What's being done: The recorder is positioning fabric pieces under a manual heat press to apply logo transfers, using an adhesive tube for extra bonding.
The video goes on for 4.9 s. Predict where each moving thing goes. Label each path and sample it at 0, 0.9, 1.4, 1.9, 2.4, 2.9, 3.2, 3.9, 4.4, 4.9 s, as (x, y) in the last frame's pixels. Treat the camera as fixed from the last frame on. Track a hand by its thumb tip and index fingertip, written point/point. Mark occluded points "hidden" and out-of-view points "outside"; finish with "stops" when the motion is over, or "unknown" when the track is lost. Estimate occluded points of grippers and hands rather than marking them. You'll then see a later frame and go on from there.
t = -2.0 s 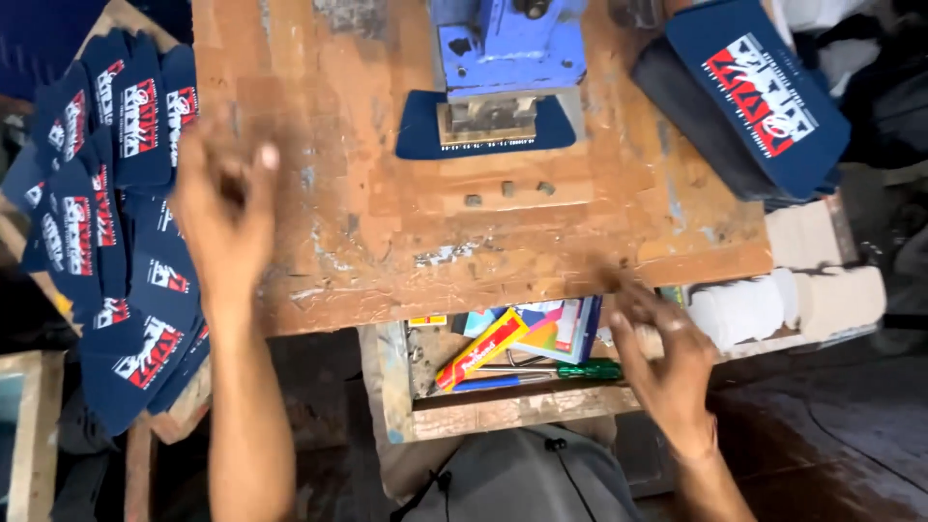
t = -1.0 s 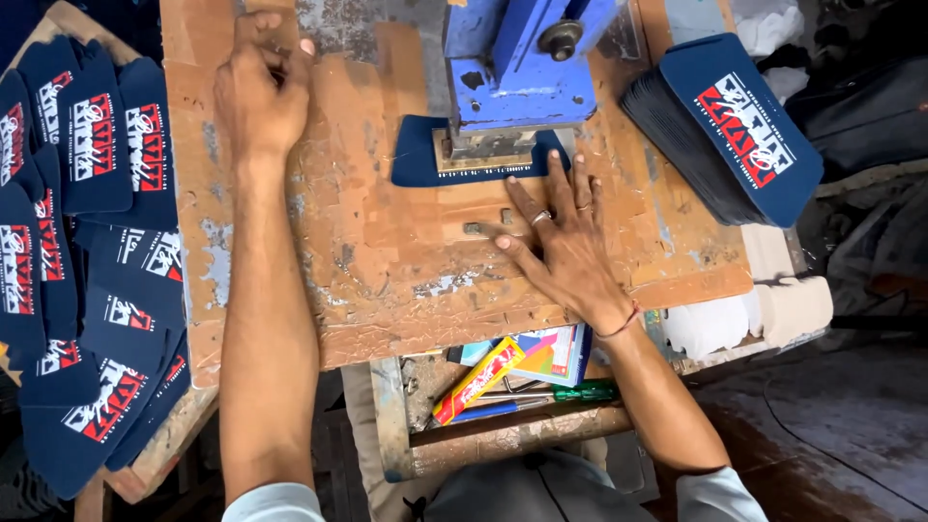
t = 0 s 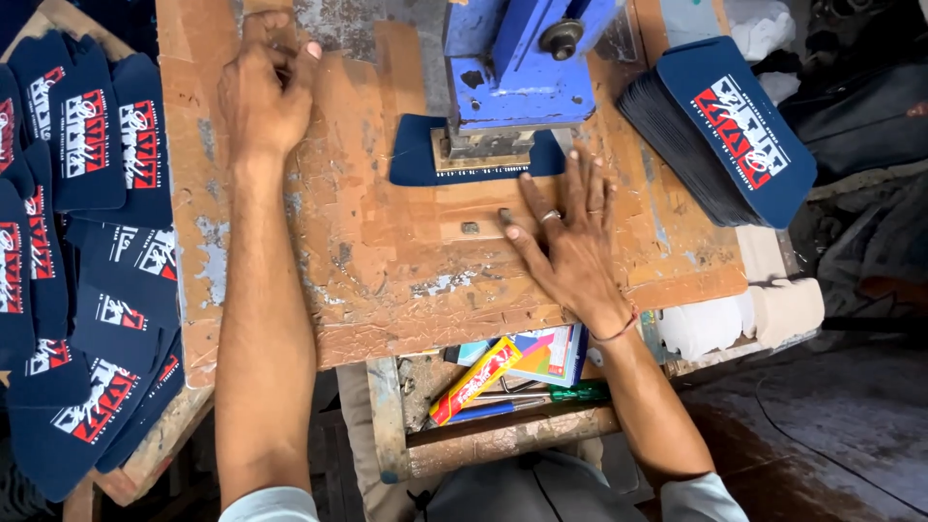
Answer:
left hand: (310, 51)/(281, 20) (354, 99)/(336, 86) (353, 93)/(337, 84) stops
right hand: (508, 233)/(520, 181) (427, 261)/(433, 195) (413, 256)/(424, 193) (407, 256)/(422, 195) (429, 277)/(432, 222) (354, 231)/(407, 212) (344, 215)/(404, 178) (339, 204)/(398, 153) (337, 216)/(395, 206) (333, 217)/(381, 185)

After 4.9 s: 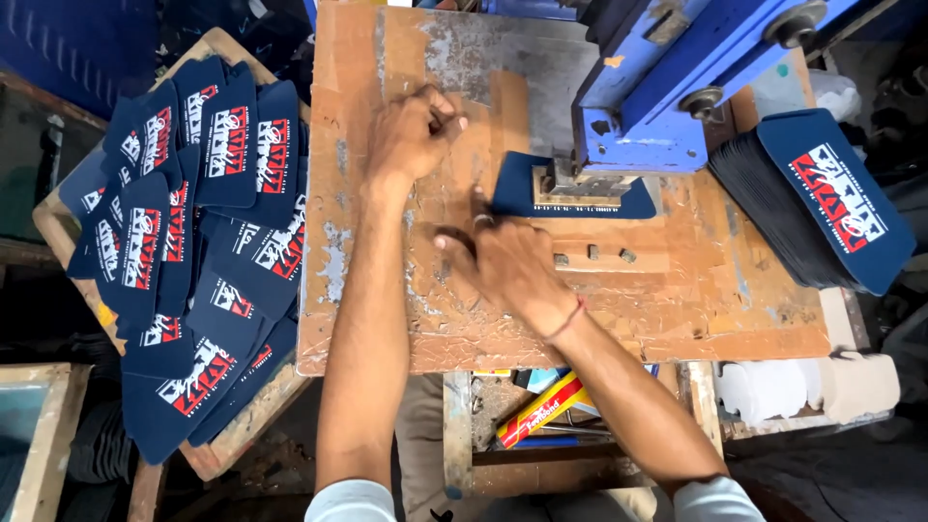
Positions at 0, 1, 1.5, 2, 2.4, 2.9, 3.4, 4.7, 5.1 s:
small gray guide block: (626, 255) (626, 255) (626, 255) (626, 255) (626, 255) (626, 255) (626, 255) (604, 315) (580, 325)
left hand: (464, 123)/(448, 114) (459, 150)/(458, 146) (542, 307)/(533, 293) (540, 303)/(532, 296) (544, 305)/(537, 296) (544, 304)/(535, 295) (537, 300)/(522, 307) (616, 339)/(617, 309) (590, 349)/(589, 318)
right hand: (441, 237)/(481, 212) (780, 410)/(785, 380) (675, 361)/(670, 326) (698, 181)/(689, 149) (614, 317)/(599, 255) (653, 260)/(659, 273) (702, 520)/(680, 496) (618, 326)/(613, 300) (591, 334)/(588, 319)

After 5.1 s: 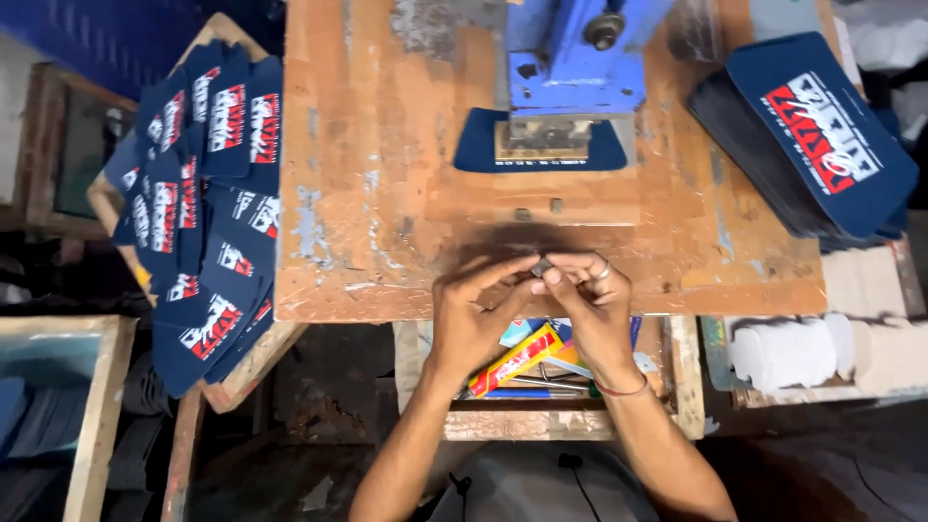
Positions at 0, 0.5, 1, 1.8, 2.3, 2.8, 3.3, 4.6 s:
small gray guide block: (541, 267) (434, 133) (450, 124) hidden hidden hidden (450, 128) hidden
left hand: (535, 286)/(532, 254) (426, 147)/(434, 125) (444, 131)/(448, 113) (445, 117)/(454, 119) (448, 85)/(442, 82) (437, 129)/(452, 123) (422, 136)/(437, 100) (433, 175)/(468, 156)
right hand: (552, 276)/(550, 261) (502, 209)/(496, 175) (491, 166)/(474, 130) (491, 174)/(469, 136) (502, 182)/(488, 170) (564, 199)/(556, 190) (518, 220)/(524, 191) (518, 221)/(523, 199)

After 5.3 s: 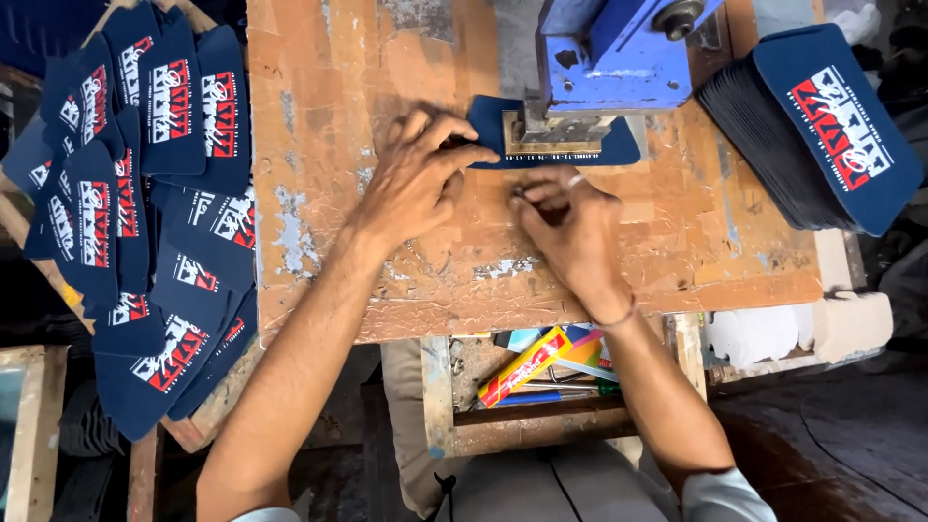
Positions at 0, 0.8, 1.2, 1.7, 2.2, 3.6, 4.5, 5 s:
small gray guide block: (518, 193) (495, 173) stops
small gray guide block: hidden hidden hidden (575, 209) (600, 205) (586, 168) (581, 166) (577, 168)
left hand: (446, 178)/(488, 160) (448, 183)/(484, 163) (471, 187)/(492, 163) (485, 187)/(486, 164) (491, 184)/(492, 164) stops
right hand: (519, 201)/(533, 176) (495, 181)/(502, 165) (538, 211)/(523, 185) (584, 235)/(588, 208) (606, 209)/(607, 199) (584, 178)/(598, 158) (589, 178)/(585, 169) (583, 178)/(583, 167)

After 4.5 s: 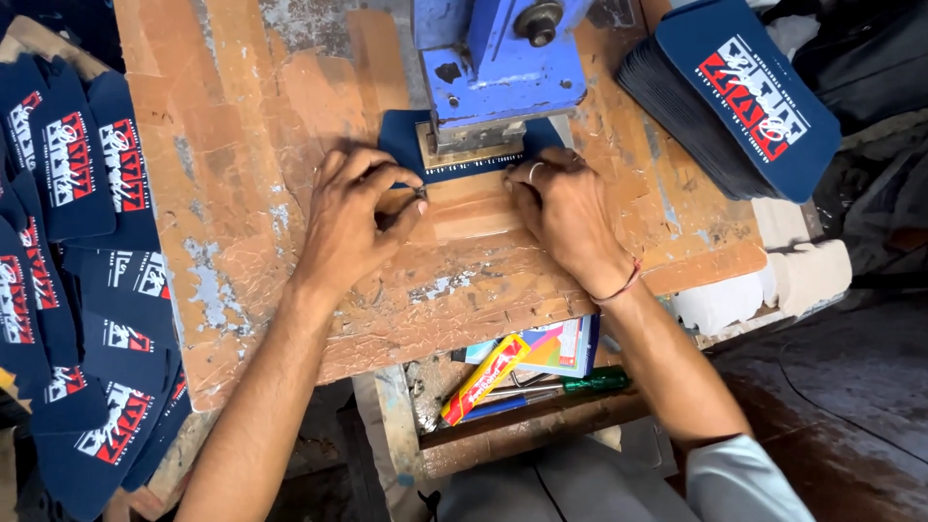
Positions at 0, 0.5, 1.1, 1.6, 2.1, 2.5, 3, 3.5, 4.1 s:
navy fabric piece with logo: (470, 145) (470, 145) (470, 145) (470, 145) (470, 145) (470, 136) (474, 122) (340, 110) (310, 82)
navy fabric piece with logo: (751, 97) (751, 97) (751, 97) (741, 93) (600, 237) (599, 237) (599, 237) (589, 242) (626, 266)
small bunch of navy fabric pieces: hidden hidden hidden hidden (605, 233) (607, 231) (603, 233) (598, 231) (624, 266)
left hand: (419, 209)/(411, 189) (416, 207)/(412, 190) (277, 93)/(282, 69) (282, 52)/(251, 12) (376, 116)/(362, 92) (402, 120)/(395, 99) (407, 91)/(397, 79) (290, 93)/(286, 77) (235, 62)/(232, 52)
right hand: (516, 186)/(511, 177) (511, 187)/(509, 175) (563, 285)/(557, 268) (705, 134)/(779, 69) (601, 283)/(592, 240) (590, 277)/(590, 236) (589, 276)/(589, 236) (576, 283)/(585, 234) (606, 297)/(640, 258)

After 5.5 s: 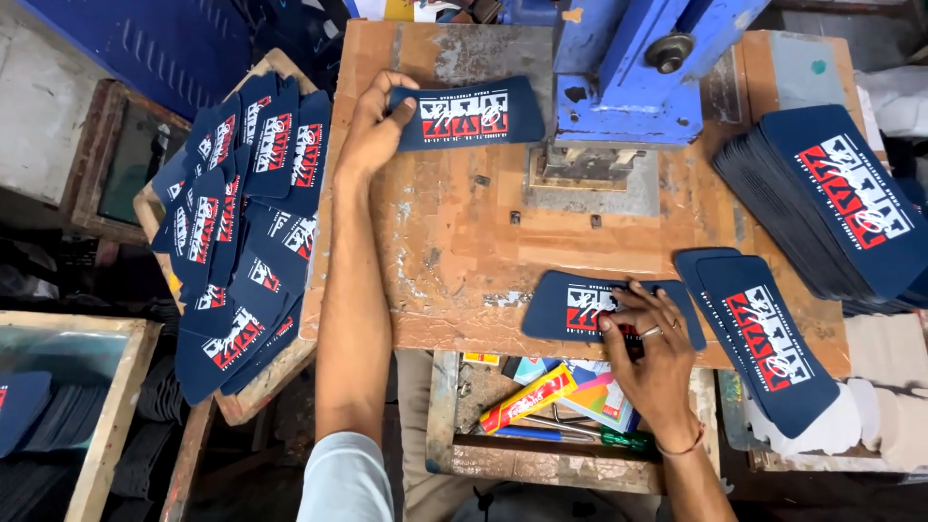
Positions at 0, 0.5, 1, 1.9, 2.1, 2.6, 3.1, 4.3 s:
navy fabric piece with logo: (465, 115) (464, 116) (465, 119) (462, 118) (441, 106) (439, 118) (439, 118) (446, 98)
navy fabric piece with logo: (609, 310) (608, 311) (610, 312) (593, 249) (588, 178) (564, 185) (567, 189) (585, 189)
left hand: (414, 100)/(415, 89) (413, 102)/(414, 89) (412, 104)/(418, 90) (424, 114)/(411, 91) (409, 106)/(399, 75) (498, 172)/(492, 146) (497, 170)/(493, 140) (438, 106)/(434, 85)
right hand: (603, 321)/(613, 319) (621, 317)/(619, 310) (624, 319)/(617, 310) (610, 280)/(587, 248) (580, 225)/(569, 195) (502, 262)/(523, 206) (507, 257)/(523, 212) (571, 352)/(581, 310)

